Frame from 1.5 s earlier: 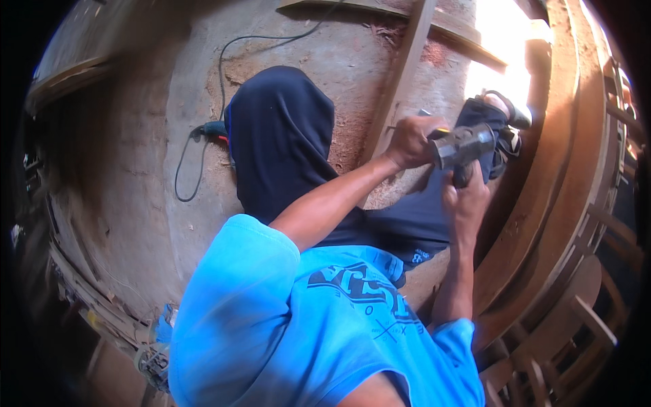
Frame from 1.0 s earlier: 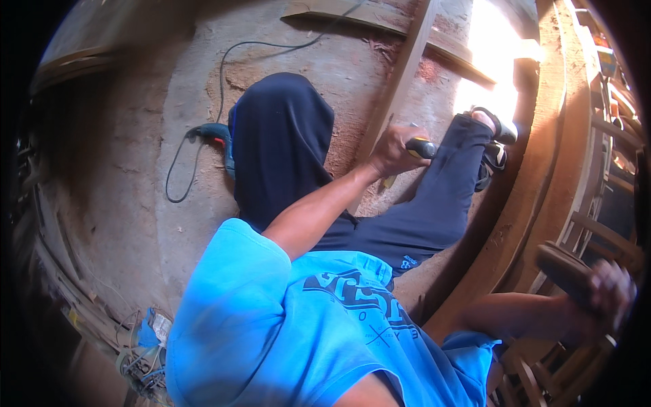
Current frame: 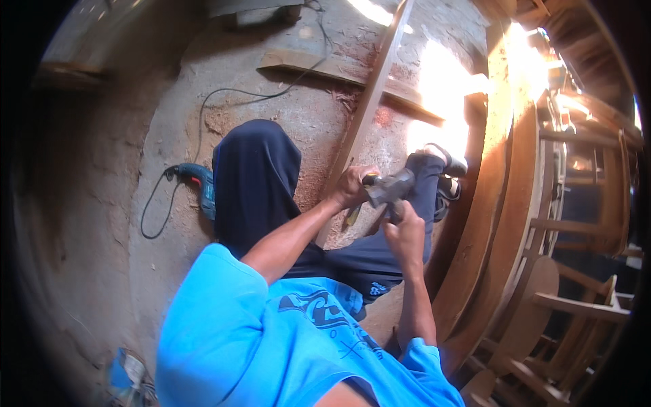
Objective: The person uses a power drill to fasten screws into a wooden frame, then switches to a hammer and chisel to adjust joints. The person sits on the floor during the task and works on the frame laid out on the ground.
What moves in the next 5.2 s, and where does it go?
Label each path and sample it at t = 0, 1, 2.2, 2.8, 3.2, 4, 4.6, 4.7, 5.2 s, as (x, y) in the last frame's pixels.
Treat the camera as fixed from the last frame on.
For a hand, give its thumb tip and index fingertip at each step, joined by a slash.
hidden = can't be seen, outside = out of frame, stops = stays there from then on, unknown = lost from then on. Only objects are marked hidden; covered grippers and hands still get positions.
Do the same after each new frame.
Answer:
small sledge hammer with wooden handle: (393, 197) (395, 251) (392, 250) (392, 249) (393, 248) (408, 197) (355, 150) (353, 148) (374, 166)
narrow chisel with black and yellow handle: (364, 180) (363, 173) (367, 168) (339, 157) (333, 158) (332, 156) (325, 147) (319, 148) (330, 163)
left hand: (385, 189)/(377, 181) (384, 175)/(373, 177) (385, 175)/(374, 176) (344, 130)/(336, 133) (335, 135)/(327, 136) (337, 140)/(332, 146) (336, 147)/(337, 136) (336, 148)/(336, 137) (346, 164)/(345, 151)
right hand: (389, 219)/(396, 214) (384, 260)/(387, 262) (383, 258)/(384, 259) (384, 257)/(386, 259) (384, 257)/(386, 259) (400, 214)/(402, 202) (356, 159)/(357, 152) (358, 163)/(360, 157) (372, 182)/(378, 171)

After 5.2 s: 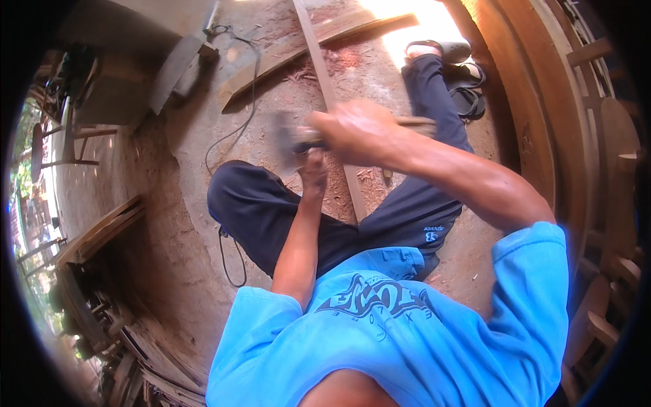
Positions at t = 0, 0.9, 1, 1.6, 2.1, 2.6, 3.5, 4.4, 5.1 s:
small sledge hammer with wooden handle: (313, 134) (360, 114) (360, 115) (333, 146) (374, 84) (355, 134) (428, 168) (438, 184) (437, 180)
narrow chisel with black and yellow handle: (305, 148) (316, 140) (314, 139) (328, 151) (329, 135) (333, 138) (340, 144) (334, 142) (335, 140)
left hand: (320, 138)/(312, 127) (330, 127)/(326, 129) (329, 128)/(324, 127) (335, 138)/(335, 134) (354, 130)/(346, 131) (366, 129)/(354, 124) (355, 124)/(350, 136) (351, 120)/(344, 133) (350, 120)/(345, 133)
right hand: (323, 150)/(321, 135) (374, 144)/(370, 121) (373, 144)/(363, 116) (334, 148)/(332, 138) (379, 115)/(376, 100) (364, 145)/(368, 134) (426, 185)/(428, 173) (433, 197)/(437, 195) (431, 194)/(435, 194)

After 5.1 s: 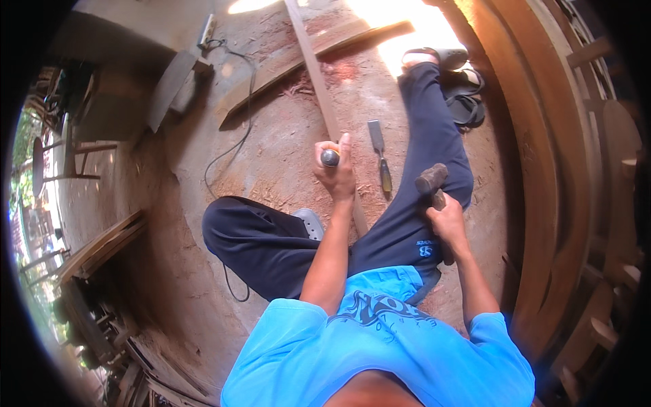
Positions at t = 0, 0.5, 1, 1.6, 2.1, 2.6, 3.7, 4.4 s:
small sledge hammer with wooden handle: (436, 194) (437, 195) (440, 196) (447, 202) (447, 200) (447, 199) (451, 193) (378, 135)
narrow chisel with black and yellow handle: (331, 160) (331, 155) (273, 109) (386, 159) (377, 163) (373, 159) (359, 157) (353, 144)
left hand: (345, 138)/(340, 152) (357, 147)/(343, 153) (287, 89)/(264, 81) (422, 169)/(413, 154) (405, 169)/(399, 162) (402, 161)/(394, 156) (386, 158)/(378, 152) (376, 140)/(374, 129)
right hand: (431, 209)/(434, 209) (431, 208)/(434, 209) (434, 210)/(438, 209) (439, 212)/(442, 210) (440, 213)/(441, 210) (439, 212)/(440, 210) (435, 207)/(441, 208) (380, 155)/(379, 140)

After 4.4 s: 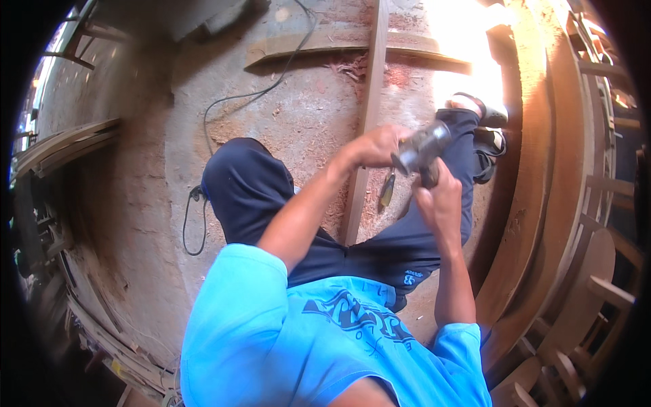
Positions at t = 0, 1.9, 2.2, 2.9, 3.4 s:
small sledge hammer with wooden handle: (425, 162) (539, 124) (402, 138) (444, 232) (442, 229)
narrow chisel with black and yellow handle: (393, 156) (388, 122) (387, 122) (384, 124) (371, 88)
left hand: (417, 164)/(418, 151) (411, 141)/(401, 133) (407, 137)/(406, 125) (402, 143)/(389, 137) (388, 88)/(384, 74)
right hand: (419, 181)/(424, 167) (500, 141)/(502, 136) (407, 155)/(415, 149) (430, 242)/(434, 244) (429, 239)/(433, 240)

